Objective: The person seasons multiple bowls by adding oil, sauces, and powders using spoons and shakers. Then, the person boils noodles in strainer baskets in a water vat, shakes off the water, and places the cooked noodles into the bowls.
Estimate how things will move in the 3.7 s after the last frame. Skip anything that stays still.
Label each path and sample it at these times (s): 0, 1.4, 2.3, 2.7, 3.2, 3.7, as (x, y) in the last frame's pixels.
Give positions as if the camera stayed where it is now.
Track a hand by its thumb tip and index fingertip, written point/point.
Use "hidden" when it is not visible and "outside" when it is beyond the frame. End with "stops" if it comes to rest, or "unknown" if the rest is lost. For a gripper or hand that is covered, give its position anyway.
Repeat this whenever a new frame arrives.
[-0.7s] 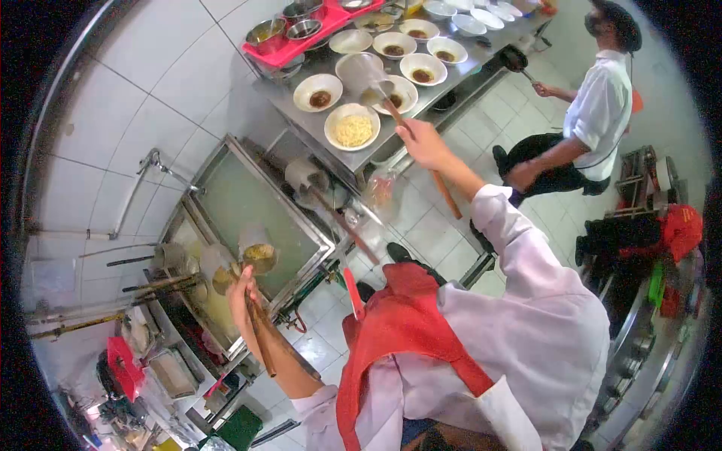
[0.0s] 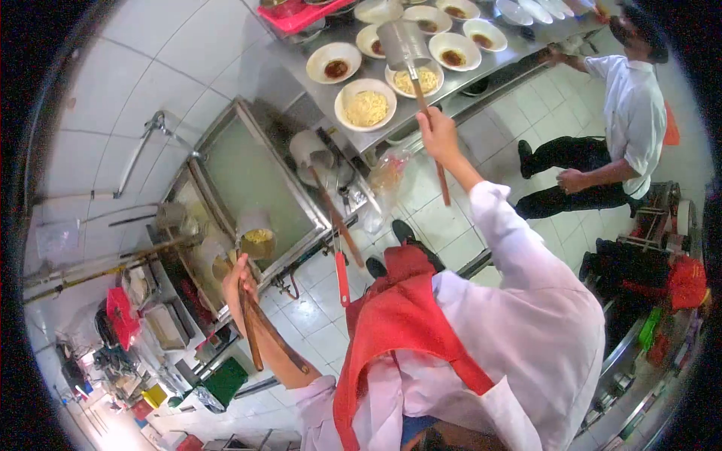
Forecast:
metal noodle strainer with wooden handle: (255, 239) (225, 178) (490, 21) (480, 9) (451, 50) (175, 407)
metal noodle strainer with wooden handle: (218, 260) (186, 198) (456, 38) (451, 14) (408, 111) (179, 416)
left hand: (240, 256)/(244, 254) (239, 186)/(251, 194) (480, 62)/(472, 69) (485, 43)/(477, 49) outside/(436, 0) (205, 432)/(206, 422)
right hand: (421, 112)/(423, 111) (275, 245)/(289, 237) (510, 80)/(513, 77) (497, 69)/(500, 67) (460, 113)/(440, 95) (321, 234)/(326, 237)

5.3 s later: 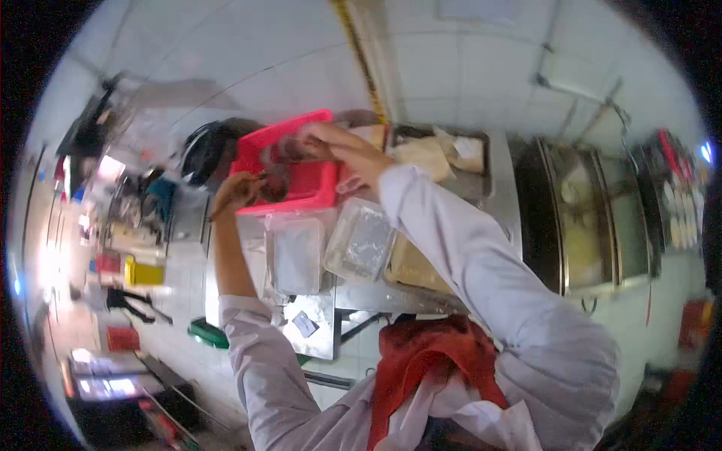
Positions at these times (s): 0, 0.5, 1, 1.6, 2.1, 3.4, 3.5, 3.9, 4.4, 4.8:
metal noodle strainer with wooden handle: (289, 151) (350, 154) (350, 154) hidden hidden hidden hidden hidden hidden hidden
metal noodle strainer with wooden handle: (269, 184) (308, 175) (308, 175) hidden hidden hidden hidden hidden hidden hidden
metal noodle strainer with dark wooden handle: hidden (600, 180) (603, 181) (640, 194) (673, 198) (646, 270) (648, 271) (663, 262) (678, 253) (664, 261)
thin metal stirring utensil: hidden hidden (678, 285) (676, 265) (666, 261) (668, 267) (665, 266) (680, 272) (686, 261) (671, 268)
left hand: (240, 175)/(243, 174) (355, 92)/(347, 79) (600, 182)/(603, 180) (629, 160)/(631, 158) (663, 170)/(666, 168) (641, 282)/(644, 277) (643, 288)/(648, 281) (655, 284)/(662, 273) (672, 271)/(677, 268) (662, 283)/(666, 280)
right hand: (301, 146)/(298, 145) (535, 247)/(518, 244) (620, 362)/(612, 357) (669, 281)/(668, 278) (659, 275)/(664, 267) (661, 271)/(658, 268) (657, 273)/(655, 270) (675, 274)/(671, 269) (681, 269)/(678, 265) (662, 275)/(661, 274)

